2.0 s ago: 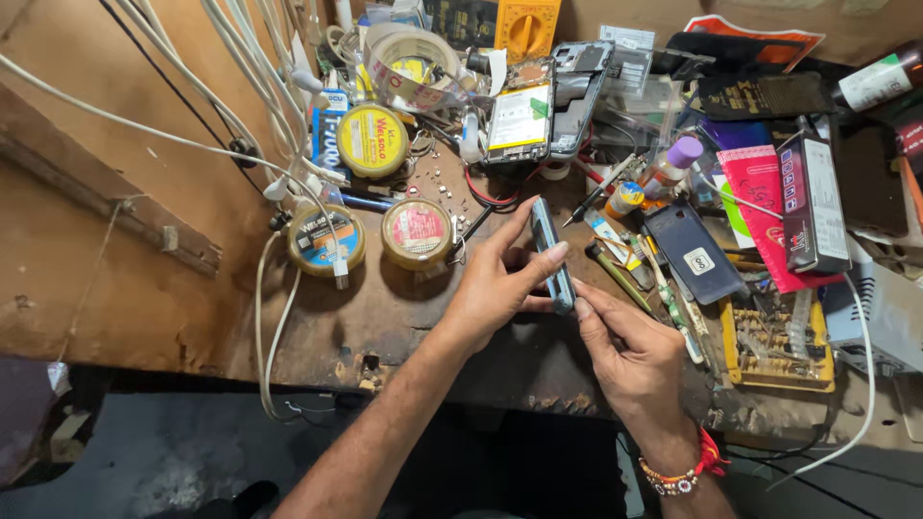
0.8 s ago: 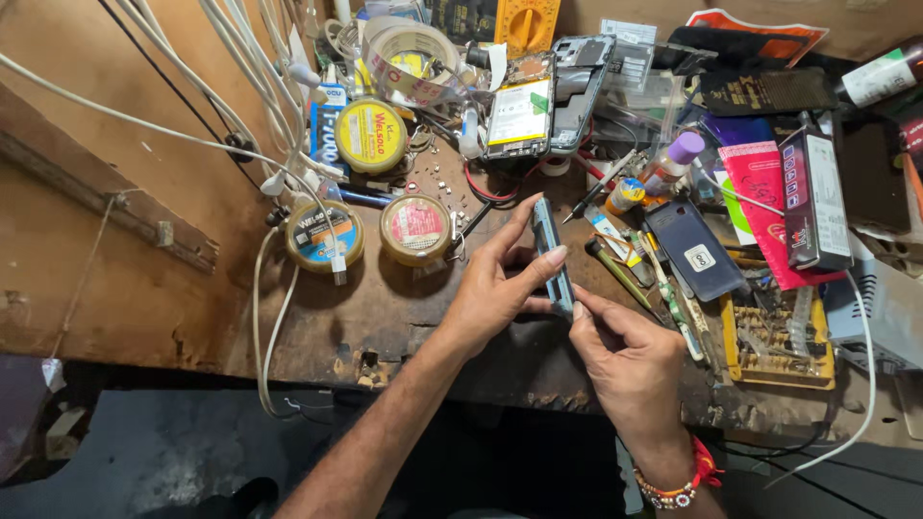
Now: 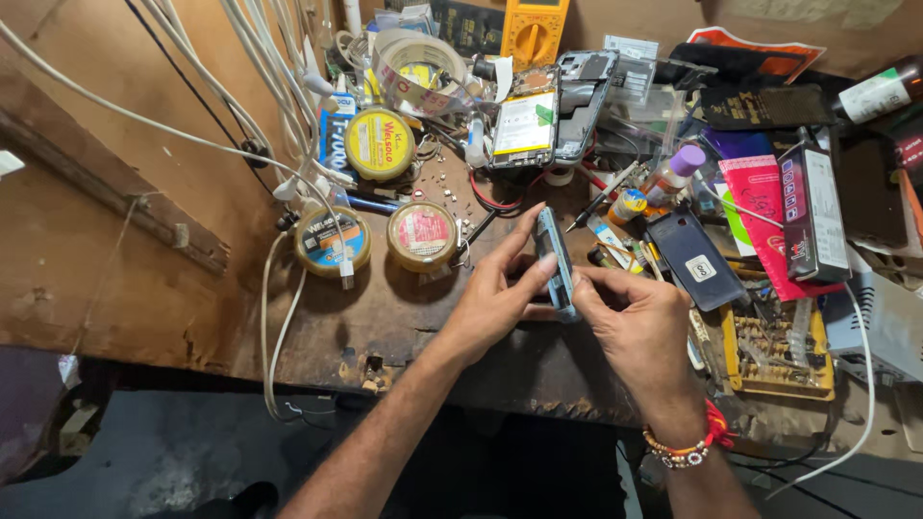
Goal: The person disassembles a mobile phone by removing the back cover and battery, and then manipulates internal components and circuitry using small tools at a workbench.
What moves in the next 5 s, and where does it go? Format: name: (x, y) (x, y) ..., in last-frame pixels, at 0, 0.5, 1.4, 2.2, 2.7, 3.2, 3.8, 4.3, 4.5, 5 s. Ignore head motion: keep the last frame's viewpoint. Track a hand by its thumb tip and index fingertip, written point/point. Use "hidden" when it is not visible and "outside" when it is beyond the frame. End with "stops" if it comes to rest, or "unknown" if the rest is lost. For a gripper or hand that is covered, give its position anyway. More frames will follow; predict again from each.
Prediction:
light blue keypad phone body: (557, 264) (552, 260) (550, 267) (564, 246) (565, 254) (563, 258) (582, 273) (593, 278) (597, 277) (568, 255)
left hand: (555, 263)/(541, 203) (563, 303)/(540, 204) (564, 300)/(544, 207) (564, 291)/(555, 196) (539, 292)/(562, 217) (551, 291)/(561, 221) (548, 295)/(587, 231) (555, 297)/(598, 240) (565, 297)/(595, 236) (551, 262)/(547, 205)
right hand: (577, 278)/(576, 265) (565, 260)/(564, 251) (548, 205)/(547, 196) (607, 253)/(598, 223) (591, 266)/(589, 221) (588, 270)/(597, 221) (605, 259)/(598, 239) (616, 260)/(608, 239) (628, 259)/(628, 236) (613, 300)/(626, 269)

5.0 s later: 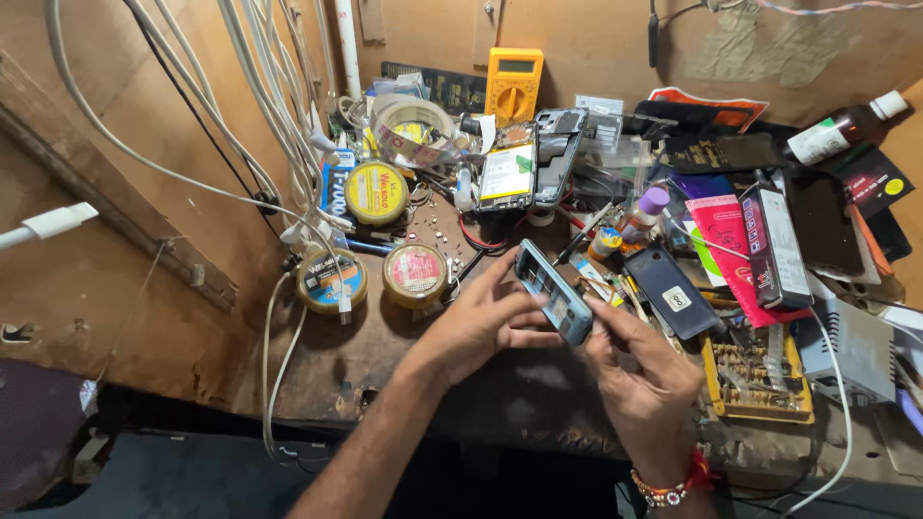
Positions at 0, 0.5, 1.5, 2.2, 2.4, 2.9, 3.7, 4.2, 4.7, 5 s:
light blue keypad phone body: (554, 291) (537, 301) stops
left hand: (538, 298)/(533, 247) (545, 307)/(520, 252) (549, 341)/(512, 251) (550, 340)/(517, 249) (547, 340)/(520, 248) (549, 338)/(525, 251) (552, 336)/(517, 247) stops
right hand: (597, 331)/(606, 303) (571, 350)/(599, 295) (562, 354)/(592, 298) (553, 324)/(549, 301) (550, 318)/(546, 296) (550, 309)/(549, 290) (611, 288)/(598, 283) (693, 308)/(697, 301) (632, 286)/(632, 277) (582, 270)/(603, 269)

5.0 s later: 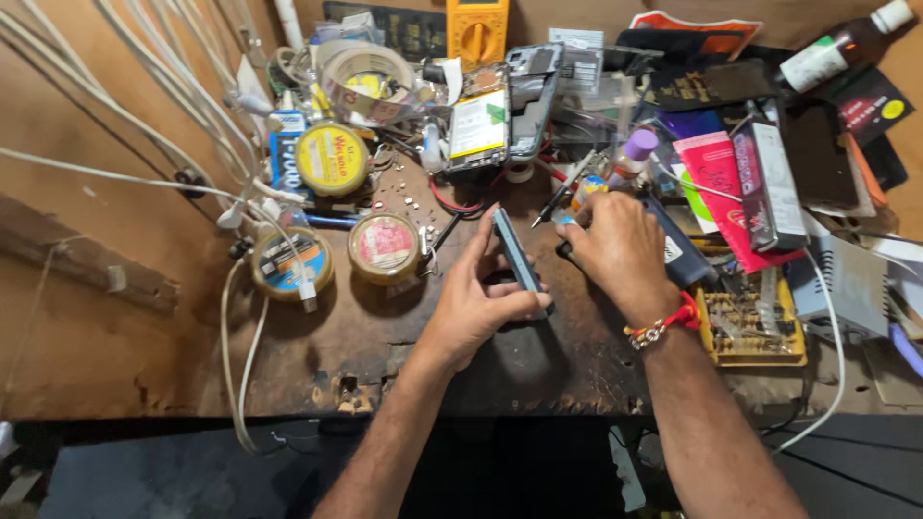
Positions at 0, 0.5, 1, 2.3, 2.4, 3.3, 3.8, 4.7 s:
light blue keypad phone body: (521, 259) (519, 260) (526, 263) (522, 263) (521, 262) (517, 263) (514, 239) (519, 238)
flat metal pry tool with blue, white and yellow label: (575, 226) (596, 215) (601, 220) (668, 215) (666, 214) (651, 215) (640, 219) (633, 241)
left hand: (539, 301)/(494, 205) (538, 301)/(493, 207) (547, 306)/(501, 202) (544, 306)/(500, 202) (545, 307)/(501, 204) (546, 308)/(483, 209) (543, 295)/(515, 214) (583, 260)/(584, 254)
right hand: (562, 226)/(585, 222) (584, 208)/(597, 204) (596, 202)/(608, 196) (664, 192)/(651, 201) (663, 190)/(647, 200) (656, 190)/(634, 197) (653, 196)/(635, 200) (647, 218)/(630, 226)

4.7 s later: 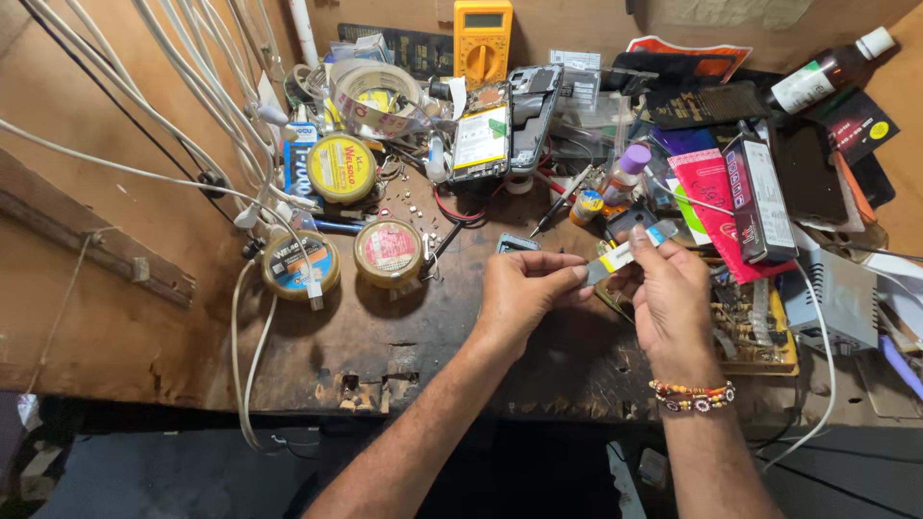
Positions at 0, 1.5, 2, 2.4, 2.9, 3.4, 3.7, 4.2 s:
light blue keypad phone body: (518, 249) (519, 257) (519, 270) (515, 266) (514, 268) (522, 279) stops
flat metal pry tool with blue, white and yellow label: (627, 252) (667, 277) (611, 296) (580, 291) (586, 313) (580, 312) (578, 277) (564, 298)
left hand: (580, 270)/(581, 265) (534, 262)/(500, 223) (538, 267)/(517, 250) (516, 252)/(518, 256) (514, 255)/(517, 255) (526, 271)/(519, 251) (524, 278)/(499, 229) (507, 264)/(495, 238)
right hand: (642, 231)/(626, 239) (684, 250)/(665, 260) (605, 269)/(593, 257) (553, 297)/(553, 288) (549, 305)/(545, 291) (549, 307)/(544, 296) (564, 282)/(556, 266) (565, 301)/(563, 279)

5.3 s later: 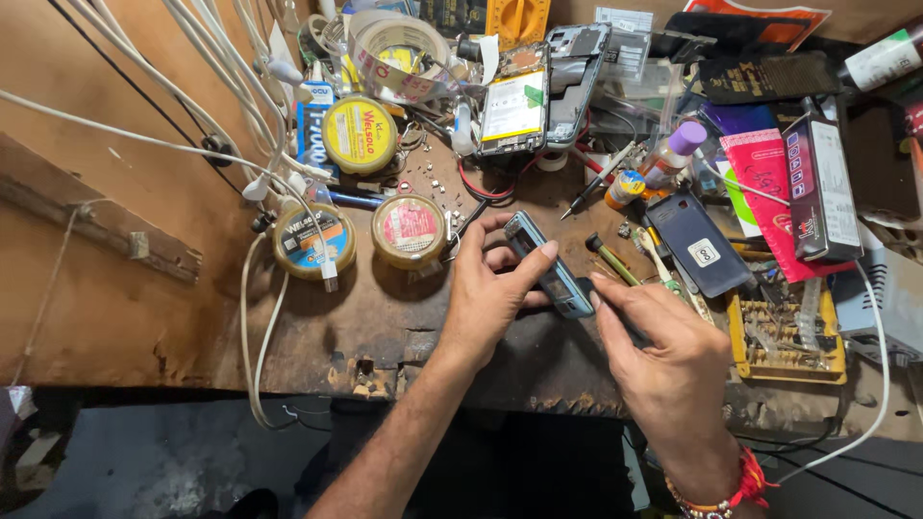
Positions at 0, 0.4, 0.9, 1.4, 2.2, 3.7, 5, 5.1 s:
flat metal pry tool with blue, white and yellow label: (600, 297) (600, 295) (605, 298) (610, 301) (597, 294) (578, 266) (586, 266) (589, 266)
left hand: (549, 247)/(519, 218) (557, 247)/(534, 211) (567, 281)/(521, 196) (583, 315)/(504, 203) (576, 307)/(506, 197) (571, 302)/(509, 198) (562, 271)/(525, 203) (561, 272)/(525, 203)
right hand: (600, 299)/(601, 271) (596, 306)/(597, 276) (595, 304)/(596, 280) (584, 302)/(586, 273) (580, 293)/(578, 270) (561, 256)/(560, 243) (561, 253)/(558, 229) (562, 253)/(560, 230)

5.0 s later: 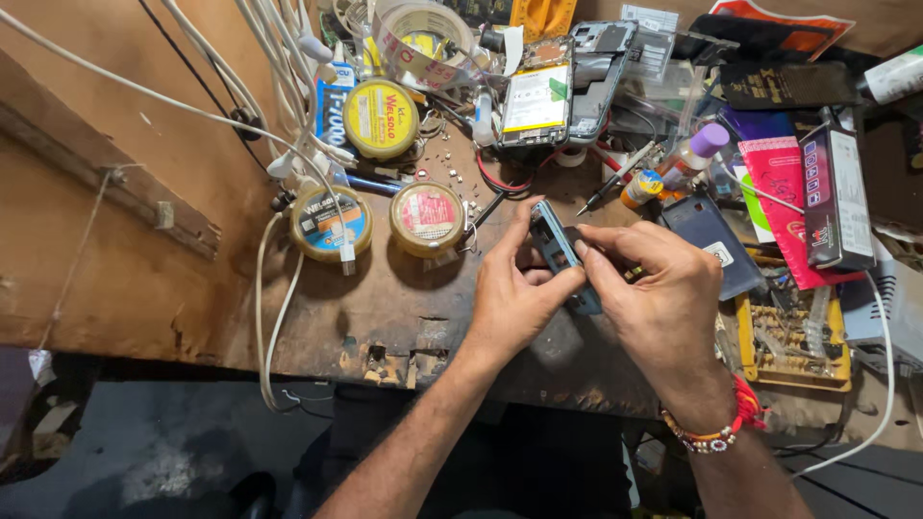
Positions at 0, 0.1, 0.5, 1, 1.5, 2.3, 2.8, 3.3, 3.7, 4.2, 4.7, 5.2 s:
light blue keypad phone body: (562, 257) (562, 256) (559, 253) (566, 257) (562, 259) (577, 244) (571, 250) stops
flat metal pry tool with blue, white and yellow label: (611, 261) (614, 262) (602, 260) (591, 245) (599, 255) (594, 238) (592, 229) (654, 270) hidden hidden hidden hidden
dark phone front cover with keypad: hidden hidden hidden hidden hidden hidden (597, 270) (585, 254) (580, 236) (591, 247) (611, 232) (651, 262)
left hand: (583, 267)/(547, 196) (581, 268)/(547, 197) (584, 269)/(549, 195) (585, 275)/(549, 193) (580, 268)/(548, 195) (594, 250)/(567, 186) (592, 259)/(573, 195) (578, 254)/(558, 182) (574, 258)/(562, 185) (573, 263)/(571, 194) (570, 262)/(569, 195) (550, 236)/(570, 203)
right hand: (587, 248)/(584, 223) (588, 247)/(586, 224) (581, 247)/(582, 230) (588, 242)/(587, 224) (584, 246)/(583, 227) (594, 213)/(595, 200) (591, 220)/(591, 205) (662, 258)/(667, 245) (589, 280)/(609, 245) (589, 274)/(604, 234) (619, 259)/(626, 228) (651, 285)/(672, 255)

